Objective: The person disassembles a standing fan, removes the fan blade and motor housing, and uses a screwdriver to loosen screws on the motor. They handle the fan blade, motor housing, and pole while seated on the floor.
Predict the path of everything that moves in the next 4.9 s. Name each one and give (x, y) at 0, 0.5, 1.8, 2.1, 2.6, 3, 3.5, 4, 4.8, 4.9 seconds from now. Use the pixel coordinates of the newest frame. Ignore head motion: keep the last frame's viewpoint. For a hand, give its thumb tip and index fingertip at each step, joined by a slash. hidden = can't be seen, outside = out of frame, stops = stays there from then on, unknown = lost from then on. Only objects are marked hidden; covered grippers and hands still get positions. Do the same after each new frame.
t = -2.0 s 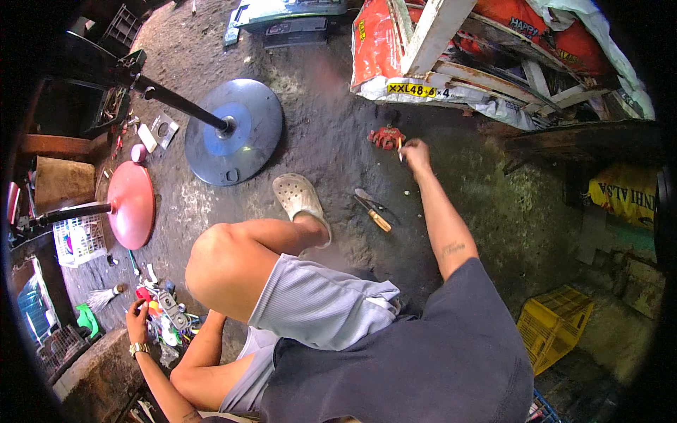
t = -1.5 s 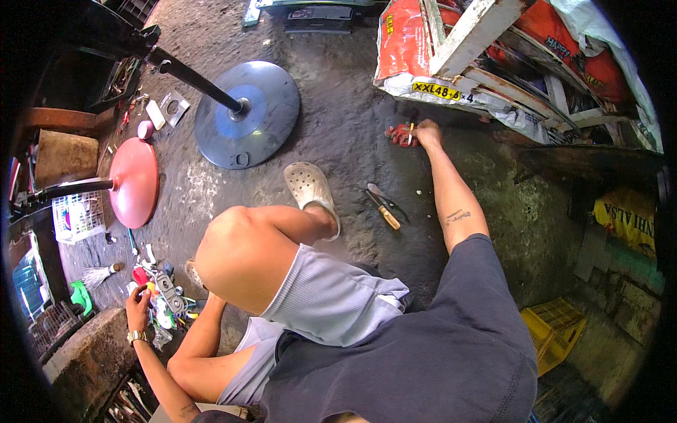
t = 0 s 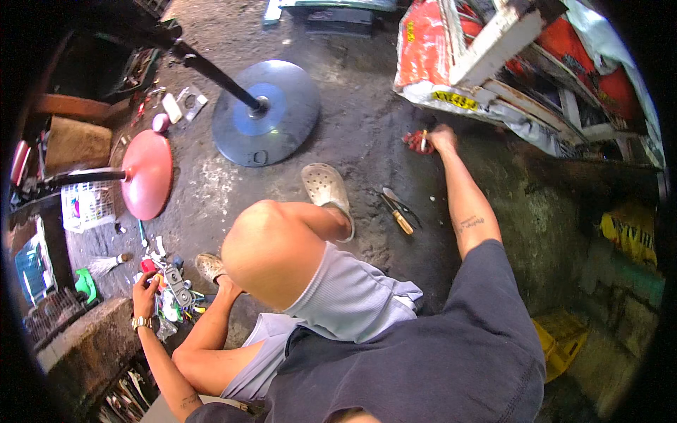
round dark fan base: (267, 113) (267, 113) (233, 118) (234, 114) (264, 99) (241, 114) (229, 96) (242, 114) (223, 242) (223, 244)
black fan pole with motor: (182, 51) (182, 51) (102, 306) (133, 318) (184, 286) (221, 306) (245, 290) (256, 295) (212, 299) (211, 298)
left hand: (158, 278)/(157, 273) (154, 263)/(151, 258) unknown
right hand: (426, 136)/(434, 134) (165, 40)/outside (131, 296)/(80, 275) (159, 306)/(127, 303) (210, 161)/(205, 171) (202, 213)/(206, 212) (200, 216)/(205, 213) (229, 139)/(242, 114) (211, 271)/(187, 251) (211, 272)/(187, 250)

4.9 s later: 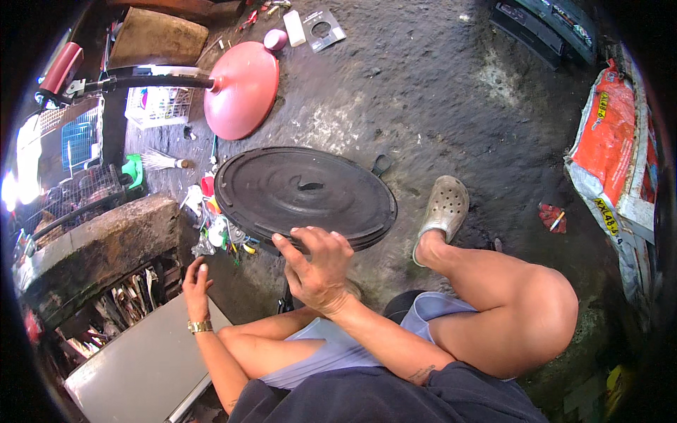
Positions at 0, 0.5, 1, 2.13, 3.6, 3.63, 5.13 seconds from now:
round dark fan base: (306, 197) (307, 190) (323, 193) (332, 201) stops
black fan pole with motor: (286, 298) (284, 293) (288, 285) stops
left hand: (203, 265)/(202, 258) (327, 224)/(310, 208) (320, 211)/(313, 207) (315, 219)/(315, 215) (306, 220)/(310, 215) (306, 221)/(310, 215) (315, 218)/(315, 213)
right hand: (294, 261)/(276, 237) (305, 147)/(326, 148) (331, 184)/(314, 180) (307, 167)/(315, 167) (315, 166)/(318, 164) (310, 171)/(318, 169) (295, 151)/(312, 176)

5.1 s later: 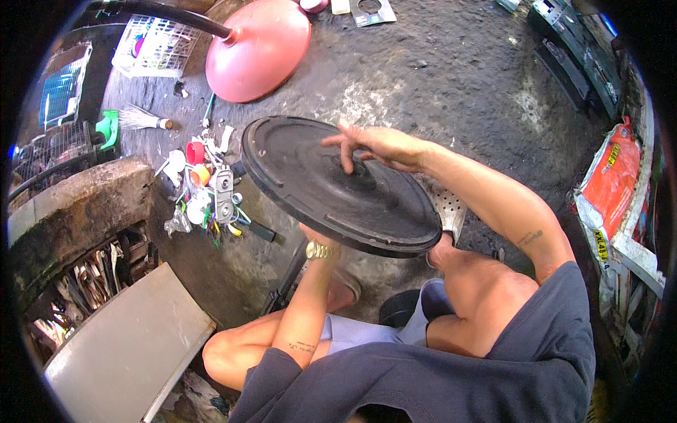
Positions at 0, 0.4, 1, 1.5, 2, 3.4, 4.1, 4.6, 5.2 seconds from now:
round dark fan base: (341, 186) (341, 187) (343, 186) (343, 185) (342, 185) (367, 109) (367, 146) (373, 125) (372, 108)
black fan pole with motor: (290, 277) (290, 279) (291, 278) (290, 276) (290, 276) (288, 283) (279, 294) (283, 288) (306, 253)
black locking knob: (357, 168) (352, 165) (356, 165) (356, 168) (356, 160) hidden (384, 77) stops
left hand: (322, 204)/(321, 197) (322, 206)/(321, 201) (324, 204)/(325, 199) (322, 202)/(324, 196) (325, 201)/(324, 197) (367, 160)/(358, 152) (370, 174)/(353, 150) (217, 246)/(210, 242) (277, 291)/(285, 274)
right hand: (342, 125)/(345, 158) (346, 107)/(342, 150) (338, 130)/(341, 157) (339, 122)/(349, 143) (355, 158)/(354, 156) (403, 149)/(385, 106) (450, 95)/(441, 89) (530, 114)/(522, 100) (414, 125)/(436, 86)

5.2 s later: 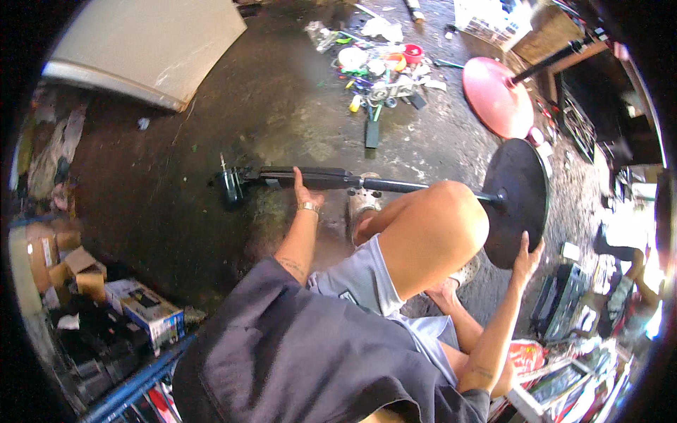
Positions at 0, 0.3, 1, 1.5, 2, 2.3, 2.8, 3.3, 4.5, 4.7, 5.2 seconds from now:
round dark fan base: (516, 203) (521, 212) (480, 241) (446, 210) (460, 220) (460, 220) (455, 214) (465, 213) (523, 257) (496, 267) (480, 270)
black fan pole with motor: (352, 182) (359, 175) (544, 60) (460, 55) (306, 45) (316, 99) (356, 146) (379, 147) stops
left hand: (293, 168)/(307, 168) (294, 153)/(304, 153) unknown
right hand: (526, 230)/(537, 232) (531, 236)/(536, 240) (482, 233)/(480, 236) (482, 219)/(479, 219) (452, 211)/(447, 204) (462, 242)/(461, 237) (445, 222)/(451, 221) (465, 201)/(466, 204) (534, 279)/(540, 269) (512, 298)/(513, 293) (487, 309)/(489, 309)

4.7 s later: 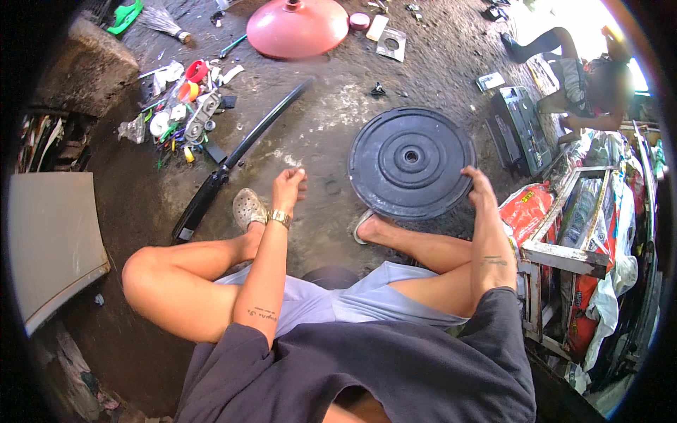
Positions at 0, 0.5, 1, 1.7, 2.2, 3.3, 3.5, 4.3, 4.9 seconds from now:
round dark fan base: (411, 162) (406, 174) (409, 151) (358, 151) (352, 158) (354, 206) (357, 208) (355, 197) (326, 114)
left hand: (302, 169)/(303, 171) (340, 192)/(337, 194) (340, 149)/(336, 148) (330, 112)/(327, 101) (338, 118)/(333, 110) (342, 191)/(337, 181) (354, 202)/(346, 186) (354, 164)/(345, 149) (316, 90)/(297, 83)
right hand: (461, 170)/(461, 164) (449, 197)/(455, 193) (451, 164)/(454, 148) (384, 136)/(379, 112) (379, 121)/(385, 117) (386, 185)/(388, 176) (378, 198)/(382, 187) (378, 161)/(382, 150) (433, 286)/(435, 284)

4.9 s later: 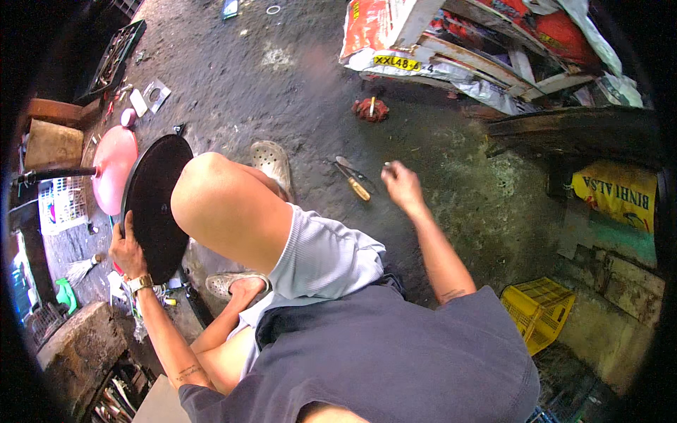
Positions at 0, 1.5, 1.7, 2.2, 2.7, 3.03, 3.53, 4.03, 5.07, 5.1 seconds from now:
round dark fan base: (157, 206) (175, 237) (176, 227) (177, 217) (211, 210) (210, 223) (212, 225) (222, 199) (218, 229) (221, 227)
wooden-handled screwdriver: (357, 186) (175, 103) (172, 238) (176, 233) (189, 203) (172, 208) (183, 194) (210, 185) hidden hidden
left hand: (130, 216)/(128, 221) (156, 254)/(147, 248) (161, 252)/(148, 245) (166, 244)/(153, 232) (195, 217)/(182, 203) (196, 210)/(184, 198) (200, 205)/(189, 195) (240, 202)/(218, 188) (187, 218)/(182, 215) (191, 214)/(185, 211)
right hand: (384, 170)/(387, 166) (205, 126)/(188, 99) (176, 251)/(167, 239) (181, 243)/(169, 234) (194, 215)/(188, 205) (191, 213)/(182, 205) (193, 197)/(189, 189) (220, 174)/(221, 163) (188, 188)/(191, 176) (188, 175)/(190, 165)

